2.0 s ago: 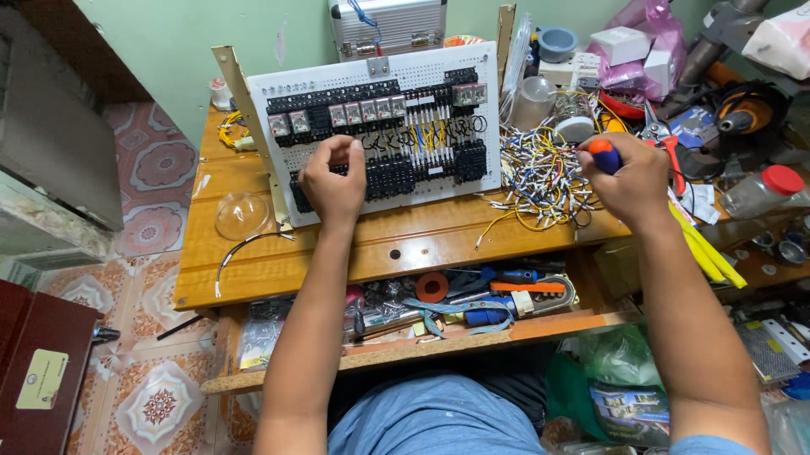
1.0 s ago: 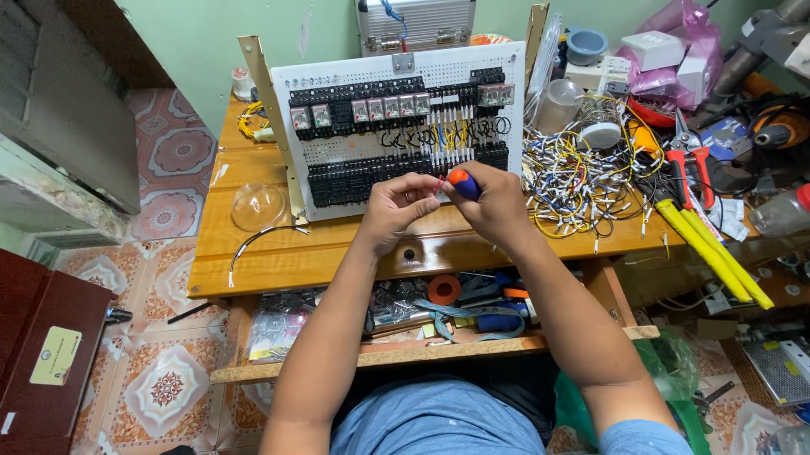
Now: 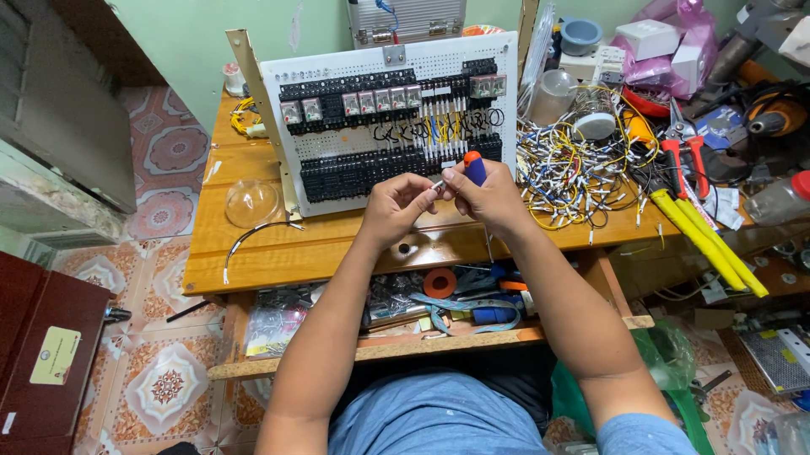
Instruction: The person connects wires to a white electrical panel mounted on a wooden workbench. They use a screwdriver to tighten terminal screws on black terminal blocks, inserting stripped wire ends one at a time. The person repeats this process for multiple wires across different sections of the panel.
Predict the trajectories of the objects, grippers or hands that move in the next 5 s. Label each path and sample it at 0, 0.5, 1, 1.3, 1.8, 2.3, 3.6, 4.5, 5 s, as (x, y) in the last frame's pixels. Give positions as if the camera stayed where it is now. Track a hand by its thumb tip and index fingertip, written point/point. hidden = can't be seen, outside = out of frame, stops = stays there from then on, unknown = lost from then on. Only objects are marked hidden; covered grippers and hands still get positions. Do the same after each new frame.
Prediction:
blue and orange screwdriver: (480, 190) (475, 191) (475, 190) (475, 192) (464, 197) (469, 193) (472, 189) (468, 190) (466, 192)
short black wire with white ends: (438, 186) (430, 176) (435, 182) (438, 185) (431, 170) (425, 174) (361, 136) stops
left hand: (436, 193)/(439, 189) (422, 181)/(427, 175) (429, 187)/(435, 181) (432, 187)/(438, 182) (424, 178)/(425, 172) (428, 179)/(426, 175) (361, 139)/(355, 140) (369, 141)/(363, 140) (368, 145)/(364, 141)
right hand: (443, 171)/(445, 181) (441, 171)/(441, 181) (441, 172)/(441, 178) (442, 174)/(444, 184) (429, 190)/(430, 186) (434, 183)/(435, 179) (436, 178)/(440, 176) (433, 180)/(437, 176) (431, 185)/(434, 182)

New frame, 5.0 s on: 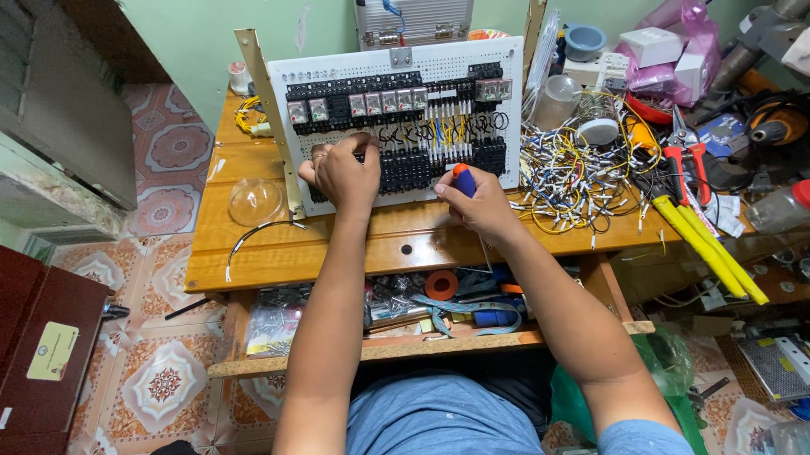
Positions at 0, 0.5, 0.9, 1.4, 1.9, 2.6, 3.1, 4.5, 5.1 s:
blue and orange screwdriver: (470, 195) (458, 204) (471, 187) (463, 190) (422, 148) (388, 140) hidden hidden (380, 155)
right hand: (435, 187)/(439, 185) (427, 201)/(430, 199) (435, 186)/(442, 184) (423, 189)/(434, 188) (407, 148)/(420, 139) (368, 138)/(362, 131) (364, 137)/(359, 113) (360, 135)/(368, 123) (363, 151)/(372, 138)

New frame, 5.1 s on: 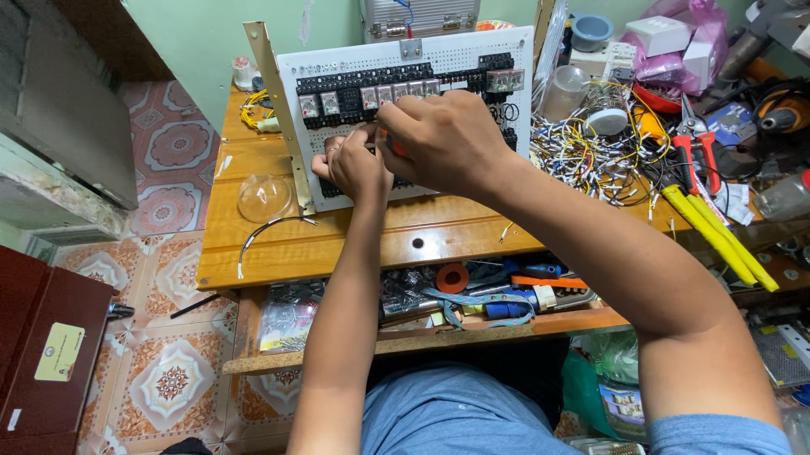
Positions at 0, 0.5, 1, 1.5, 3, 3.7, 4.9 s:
blue and orange screwdriver: (400, 147) (457, 151) (494, 169) stops
right hand: (382, 143)/(392, 129) (458, 136)/(465, 135) (518, 137)/(510, 149) (512, 141)/(505, 152) stops

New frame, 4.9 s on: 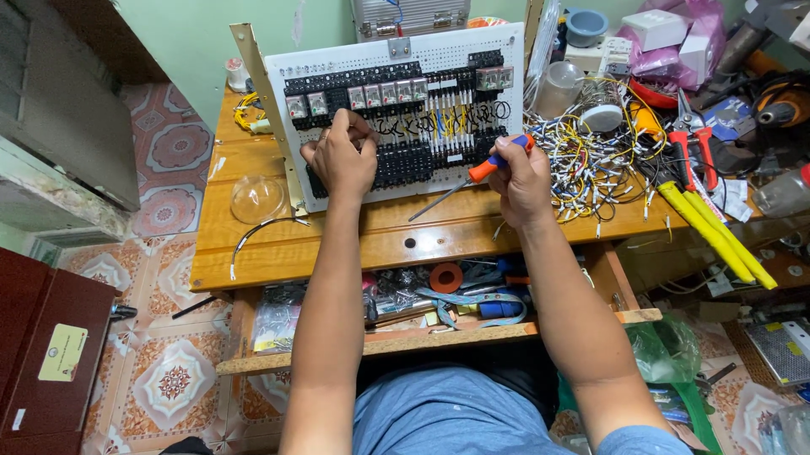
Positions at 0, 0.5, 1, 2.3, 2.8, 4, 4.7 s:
blue and orange screwdriver: (481, 171) (482, 171) (481, 172) (481, 172) (478, 173) (412, 176) (385, 177)
right hand: (498, 139)/(494, 151) (498, 140)/(495, 151) (498, 141)/(494, 152) (498, 139)/(494, 151) (494, 142)/(490, 153) (404, 185)/(410, 171) (389, 192)/(366, 173)

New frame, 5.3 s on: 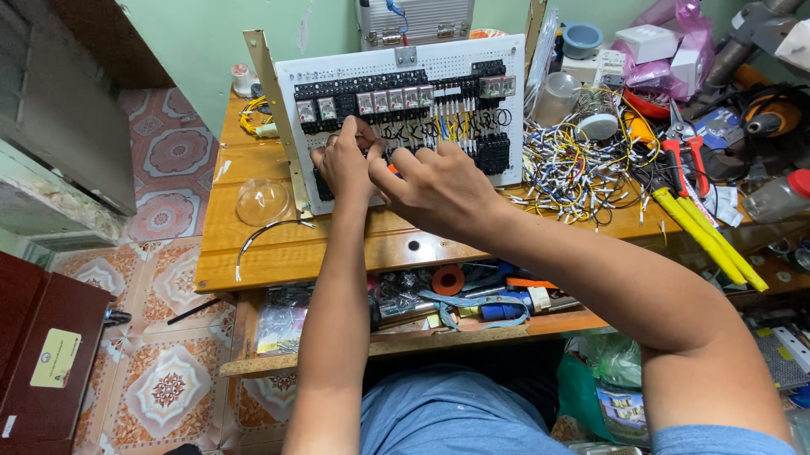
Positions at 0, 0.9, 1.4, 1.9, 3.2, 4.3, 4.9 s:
blue and orange screwdriver: (392, 168) (425, 187) (482, 170) (486, 176) (483, 181) stops
right hand: (388, 182)/(374, 158) (418, 191)/(426, 181) (495, 157)/(499, 154) (497, 158)/(499, 160) stops

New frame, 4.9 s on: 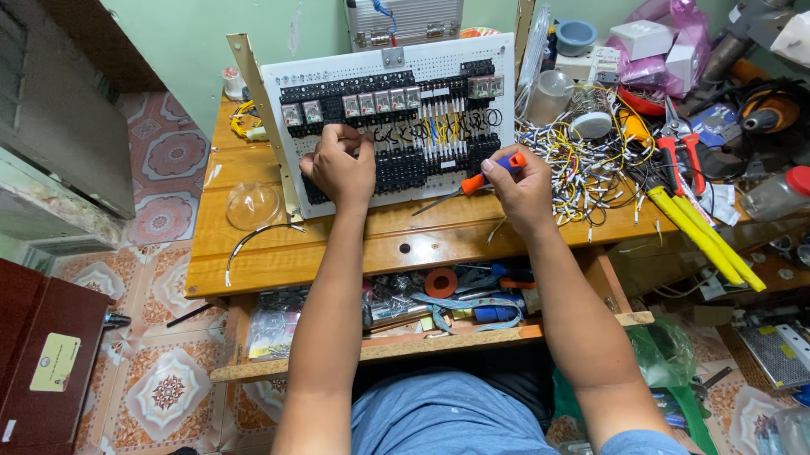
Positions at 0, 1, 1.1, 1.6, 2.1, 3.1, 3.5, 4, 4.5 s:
blue and orange screwdriver: (475, 183) (473, 184) (473, 185) (472, 185) (472, 186) (668, 140) (688, 154) (600, 155) (584, 154)
right hand: (485, 161)/(489, 162) (484, 162)/(487, 163) (483, 162)/(487, 163) (483, 163)/(488, 164) (482, 163)/(486, 165) (714, 107)/(700, 113) (687, 120)/(697, 134) (588, 159)/(592, 154) (574, 163)/(578, 156)

